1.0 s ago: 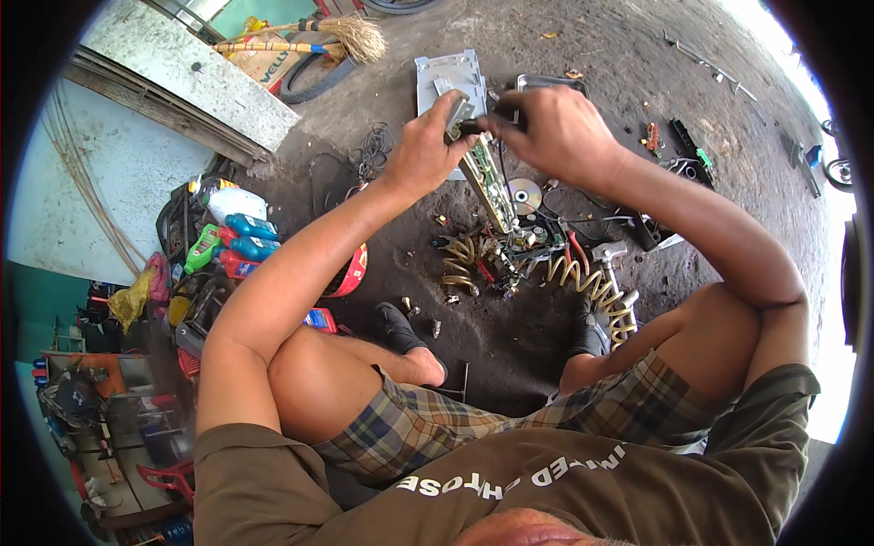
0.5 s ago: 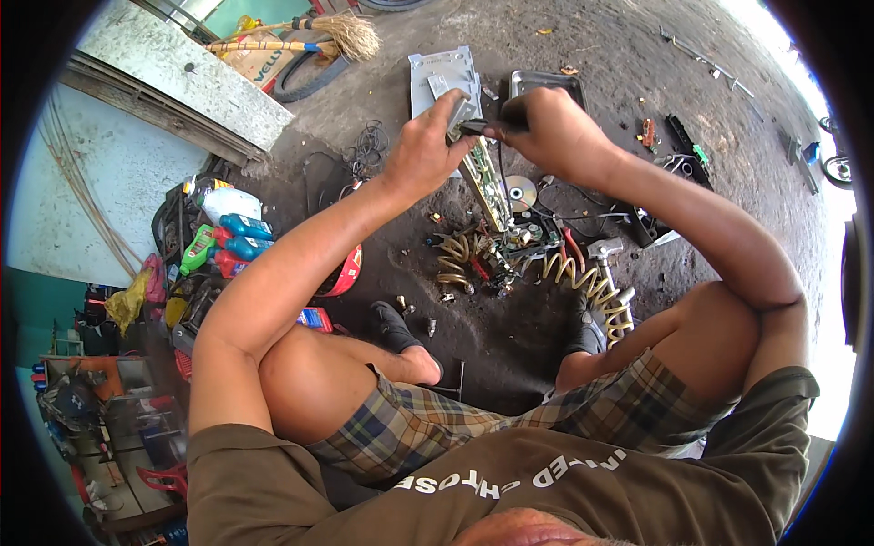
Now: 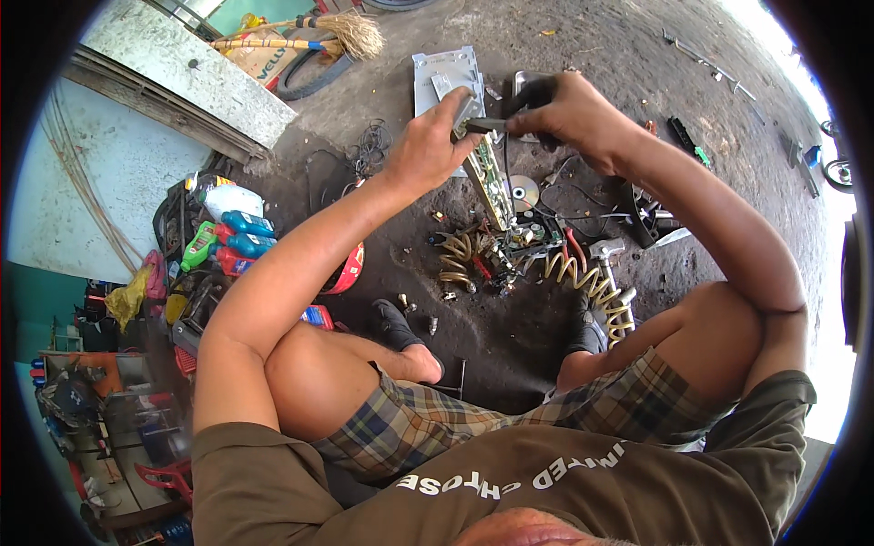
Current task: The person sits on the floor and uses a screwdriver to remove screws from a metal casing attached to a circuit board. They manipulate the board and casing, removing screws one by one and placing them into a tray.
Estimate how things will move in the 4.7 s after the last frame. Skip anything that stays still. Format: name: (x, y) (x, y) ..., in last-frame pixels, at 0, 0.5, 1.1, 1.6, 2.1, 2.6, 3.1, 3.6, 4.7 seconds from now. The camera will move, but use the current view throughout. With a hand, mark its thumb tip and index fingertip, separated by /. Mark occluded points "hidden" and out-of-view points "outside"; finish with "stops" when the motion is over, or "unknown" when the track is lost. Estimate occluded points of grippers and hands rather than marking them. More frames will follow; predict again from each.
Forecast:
right hand: (511, 126)/(511, 116) (508, 129)/(505, 111) (509, 127)/(516, 120) (517, 137)/(521, 119) (510, 137)/(511, 142) (517, 142)/(517, 120) (510, 132)/(512, 148) (512, 150)/(517, 136) (510, 141)/(520, 130)

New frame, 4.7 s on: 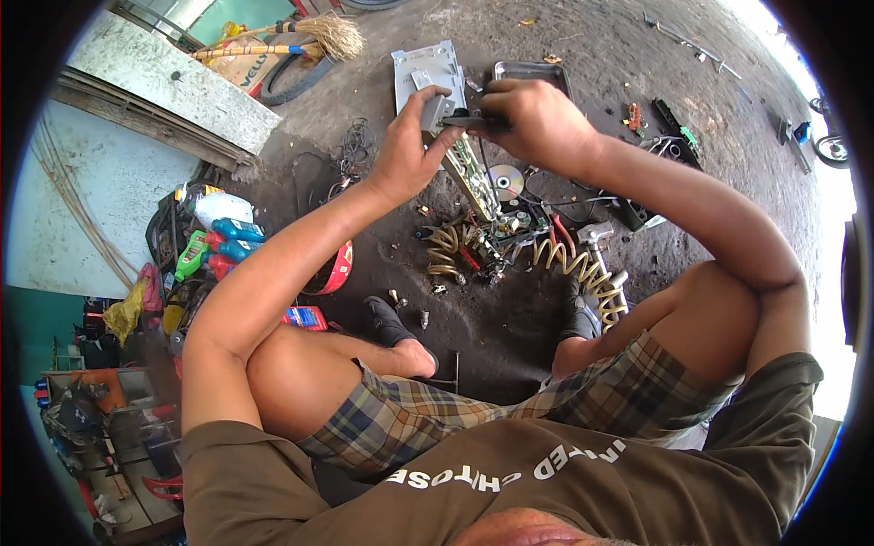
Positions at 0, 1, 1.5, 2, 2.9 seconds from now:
right hand: (483, 127)/(493, 116) (495, 139)/(481, 119) (489, 124)/(502, 143) (481, 119)/(491, 134) (482, 122)/(496, 116)

